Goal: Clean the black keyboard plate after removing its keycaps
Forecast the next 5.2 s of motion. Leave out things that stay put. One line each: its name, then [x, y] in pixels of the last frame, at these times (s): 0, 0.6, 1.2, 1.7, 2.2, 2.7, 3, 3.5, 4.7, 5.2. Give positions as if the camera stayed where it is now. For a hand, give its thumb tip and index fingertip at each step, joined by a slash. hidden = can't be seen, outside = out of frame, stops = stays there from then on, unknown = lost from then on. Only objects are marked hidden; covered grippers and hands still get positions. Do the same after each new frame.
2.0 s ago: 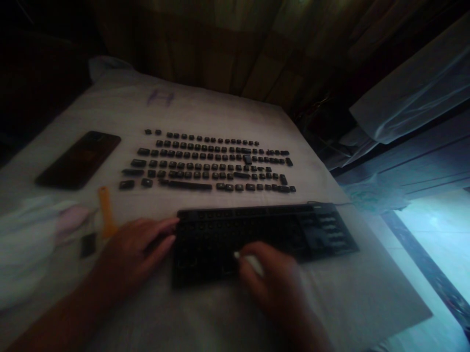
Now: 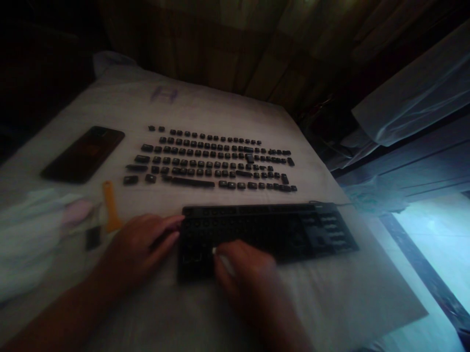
black keyboard plate without keycaps: [264, 237] [264, 238] [266, 237] [266, 237] [260, 238] [234, 236] [229, 238] [213, 237] hidden [208, 230]
small rolled white wipe: [225, 262] [224, 269] [220, 271] [272, 250] [351, 252] [344, 253] [331, 251] [315, 212] [290, 225] [290, 221]
left hand: [176, 234]/[184, 220] [176, 234]/[184, 220] [175, 234]/[183, 220] [176, 232]/[181, 220] [179, 228]/[181, 210] [137, 211]/[147, 197] [122, 213]/[137, 200] [283, 277]/[290, 269] unknown
right hand: [223, 258]/[216, 263] [223, 266]/[215, 272] [223, 267]/[216, 276] [266, 247]/[258, 233] [363, 230]/[348, 230] [345, 235]/[332, 236] [331, 239]/[320, 242] [311, 212]/[302, 210] [286, 222]/[279, 223] [287, 217]/[280, 219]

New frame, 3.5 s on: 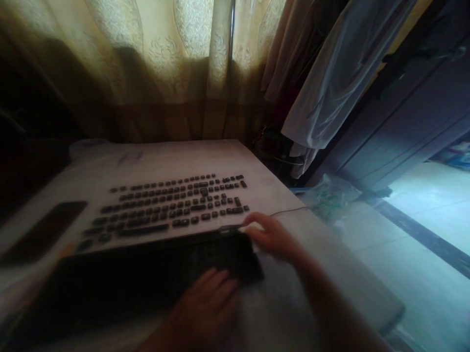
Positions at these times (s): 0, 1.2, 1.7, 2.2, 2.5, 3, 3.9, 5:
black keyboard plate without keycaps: [151, 284] hidden [160, 277] stops
small rolled white wipe: [253, 230] [239, 248] [237, 245] [242, 257] [244, 252] [248, 250] stops
right hand: [249, 231]/[243, 231] [234, 247]/[230, 249] [233, 241]/[230, 245] [238, 255]/[235, 261] [239, 251]/[235, 255] [241, 251]/[236, 255] [246, 241]/[242, 246] [246, 246]/[240, 251]

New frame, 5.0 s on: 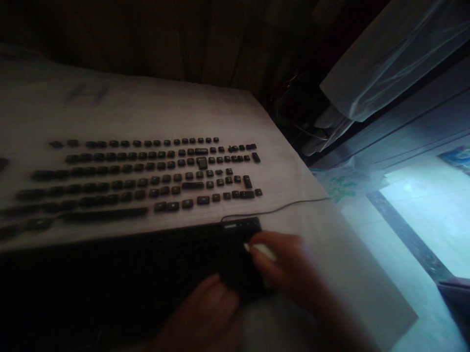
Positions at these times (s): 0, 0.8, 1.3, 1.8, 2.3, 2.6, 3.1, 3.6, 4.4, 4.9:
black keyboard plate without keycaps: [129, 289] [131, 290] [131, 290] [130, 291] [132, 291] [133, 289] [135, 287] [136, 287] [133, 288] [103, 302]
small rolled white wipe: [262, 251] [263, 265] [256, 268] [254, 276] [263, 270] [271, 266] [277, 264] [263, 278] [277, 283] [275, 250]
right hand: [257, 249]/[248, 253] [257, 266]/[248, 268] [248, 267]/[240, 268] [247, 277]/[243, 281] [256, 271]/[251, 274] [266, 266]/[261, 272] [274, 266]/[266, 269] [257, 280]/[250, 284] [276, 287]/[269, 294] [261, 242]/[259, 239]

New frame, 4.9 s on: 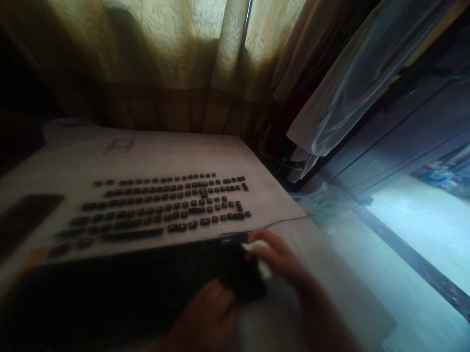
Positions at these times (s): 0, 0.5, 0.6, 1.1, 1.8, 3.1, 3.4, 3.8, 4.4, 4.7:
black keyboard plate without keycaps: [140, 290] [101, 321] [119, 334] stops
small rolled white wipe: [259, 253] [211, 280] [188, 291] hidden hidden hidden hidden hidden hidden hidden
small pink cloth: hidden outside outside hidden hidden [136, 329] outside outside outside outside
left hand: [230, 312]/[233, 317] [197, 320]/[191, 271] [190, 328]/[177, 271] outside outside outside outside outside/[151, 299] outside/[173, 328] [182, 347]/[176, 336]
right hand: [249, 247]/[248, 247] [204, 257]/[203, 253] [188, 253]/[182, 250] [56, 331]/[59, 312] outside [149, 290]/[163, 266] [177, 308]/[186, 293] [159, 338]/[173, 308] [184, 327]/[189, 321] [189, 334]/[190, 326]

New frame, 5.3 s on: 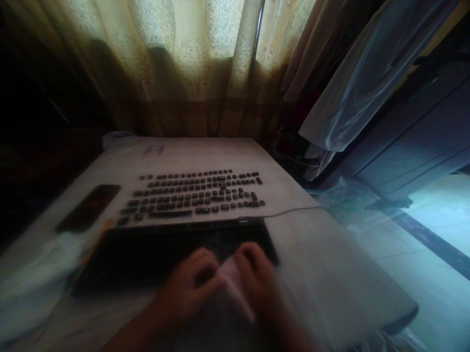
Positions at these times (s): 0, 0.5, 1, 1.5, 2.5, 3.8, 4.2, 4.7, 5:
small pink cloth: [235, 284] [224, 284] [245, 243] [240, 250] [238, 257] [235, 259] [235, 264] [248, 265] [264, 233]
left hand: [224, 277]/[215, 286] [225, 274]/[216, 285] [205, 276]/[218, 267] [204, 278]/[219, 268] [207, 276]/[217, 272] [210, 276]/[217, 274] [209, 275]/[217, 274] [208, 273]/[217, 274] [209, 273]/[220, 271]
right hand: [239, 256]/[236, 258] [226, 288]/[218, 281] [255, 248]/[242, 242] [243, 254]/[238, 253] [246, 261]/[237, 259] [237, 263]/[237, 271] [238, 269]/[236, 273] [260, 268]/[247, 268] [274, 238]/[262, 236]

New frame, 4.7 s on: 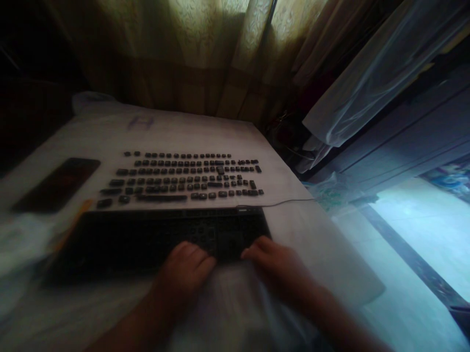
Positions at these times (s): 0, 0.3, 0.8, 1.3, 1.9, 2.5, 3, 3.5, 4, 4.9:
small pink cloth: [245, 254] [263, 224] [245, 218] [246, 222] [249, 229] [252, 241] [252, 217] [254, 222] [258, 237] [262, 218]
left hand: [205, 264]/[213, 264] [206, 264]/[217, 260] [217, 256]/[229, 248] [218, 257]/[229, 248] [220, 256]/[230, 248] [220, 257]/[230, 248] [219, 257]/[230, 248] [221, 258]/[230, 247] [220, 257]/[230, 248] [217, 257]/[230, 248]
right hand: [257, 257]/[244, 257] [274, 229]/[262, 226] [255, 225]/[244, 221] [255, 229]/[247, 228] [258, 234]/[250, 237] [261, 248]/[252, 250] [263, 224]/[251, 219] [257, 227]/[253, 232] [259, 238]/[260, 249] [273, 227]/[259, 220]

